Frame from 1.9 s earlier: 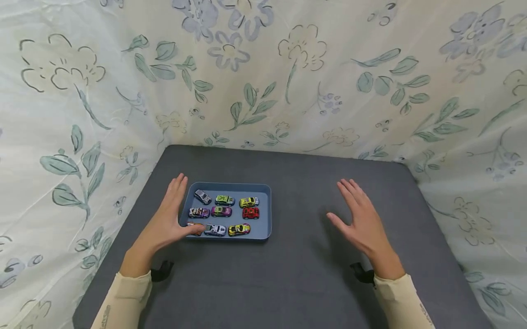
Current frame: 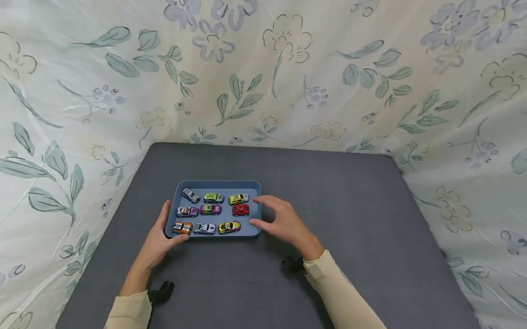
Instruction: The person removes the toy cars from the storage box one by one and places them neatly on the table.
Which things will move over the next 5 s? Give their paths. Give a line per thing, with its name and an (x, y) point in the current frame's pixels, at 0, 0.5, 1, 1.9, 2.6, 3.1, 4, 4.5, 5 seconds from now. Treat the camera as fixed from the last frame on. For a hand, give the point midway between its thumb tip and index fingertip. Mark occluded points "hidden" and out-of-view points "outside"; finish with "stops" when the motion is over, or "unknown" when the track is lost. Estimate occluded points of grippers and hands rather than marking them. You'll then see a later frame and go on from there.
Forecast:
yellow and black toy car: (229, 227) (229, 227) (229, 227) (230, 227) (234, 223) (238, 220) (244, 220) (248, 220) (252, 219)
right hand: (253, 212) (237, 217) (230, 222) (230, 229) (233, 225) (237, 223) (244, 222) (247, 222) (251, 222)

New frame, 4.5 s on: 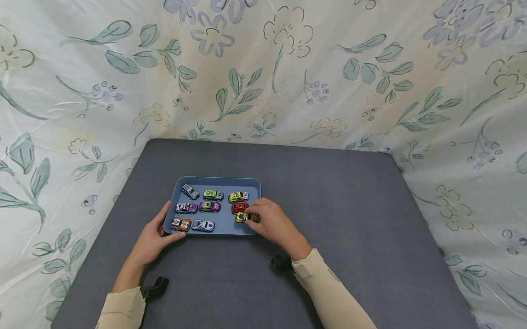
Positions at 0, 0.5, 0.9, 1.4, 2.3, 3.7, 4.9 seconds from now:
yellow and black toy car: (248, 218) (252, 217) (256, 216) (261, 216) (268, 216) (278, 221) (279, 222)
right hand: (246, 220) (250, 219) (255, 219) (260, 218) (267, 219) (278, 223) (280, 225)

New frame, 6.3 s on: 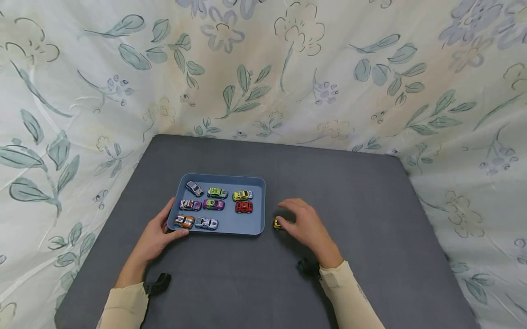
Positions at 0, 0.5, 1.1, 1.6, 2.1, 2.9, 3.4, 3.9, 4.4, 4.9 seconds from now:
right hand: (280, 212) (273, 206) (263, 202) (257, 202) (252, 204) (247, 204) stops

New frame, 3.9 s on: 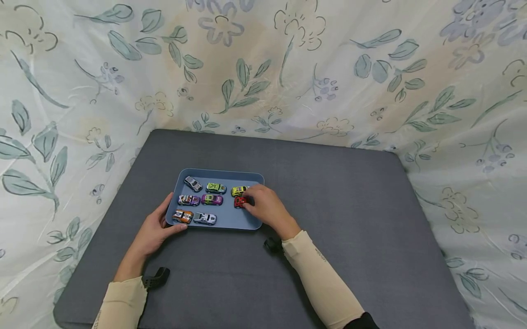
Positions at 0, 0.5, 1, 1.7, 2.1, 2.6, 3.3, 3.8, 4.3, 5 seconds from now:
red toy car: (243, 202) (244, 203) (244, 203) (245, 200) (249, 201) (255, 200) (262, 198) (267, 199) (271, 198) (279, 198)
right hand: (244, 203) (245, 204) (245, 203) (247, 201) (251, 203) (256, 202) (263, 199) (270, 200) (273, 200) (281, 201)

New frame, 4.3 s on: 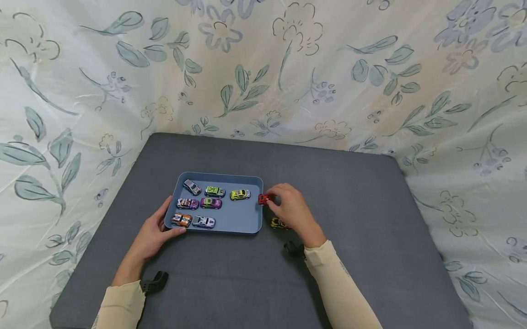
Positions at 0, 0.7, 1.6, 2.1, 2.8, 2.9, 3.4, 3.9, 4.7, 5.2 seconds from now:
red toy car: (267, 198) (275, 199) (276, 203) (278, 205) (278, 207) (278, 206) (276, 208) (276, 208) hidden hidden
right hand: (269, 200) (277, 201) (279, 204) (281, 206) (281, 207) (281, 207) (277, 201) (273, 197) (264, 195) (259, 192)

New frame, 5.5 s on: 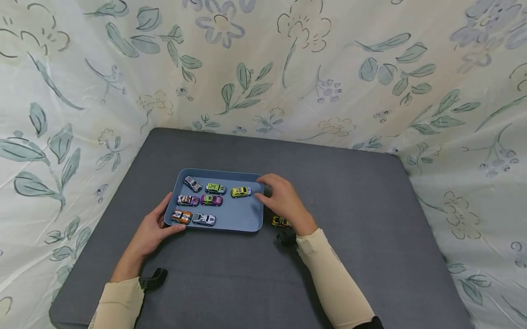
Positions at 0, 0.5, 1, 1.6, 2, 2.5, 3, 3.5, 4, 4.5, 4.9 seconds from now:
right hand: (258, 190) (252, 189) (248, 190) (246, 191) (244, 191) (244, 193) (244, 193) (245, 194) (246, 191) (249, 189) (252, 188)

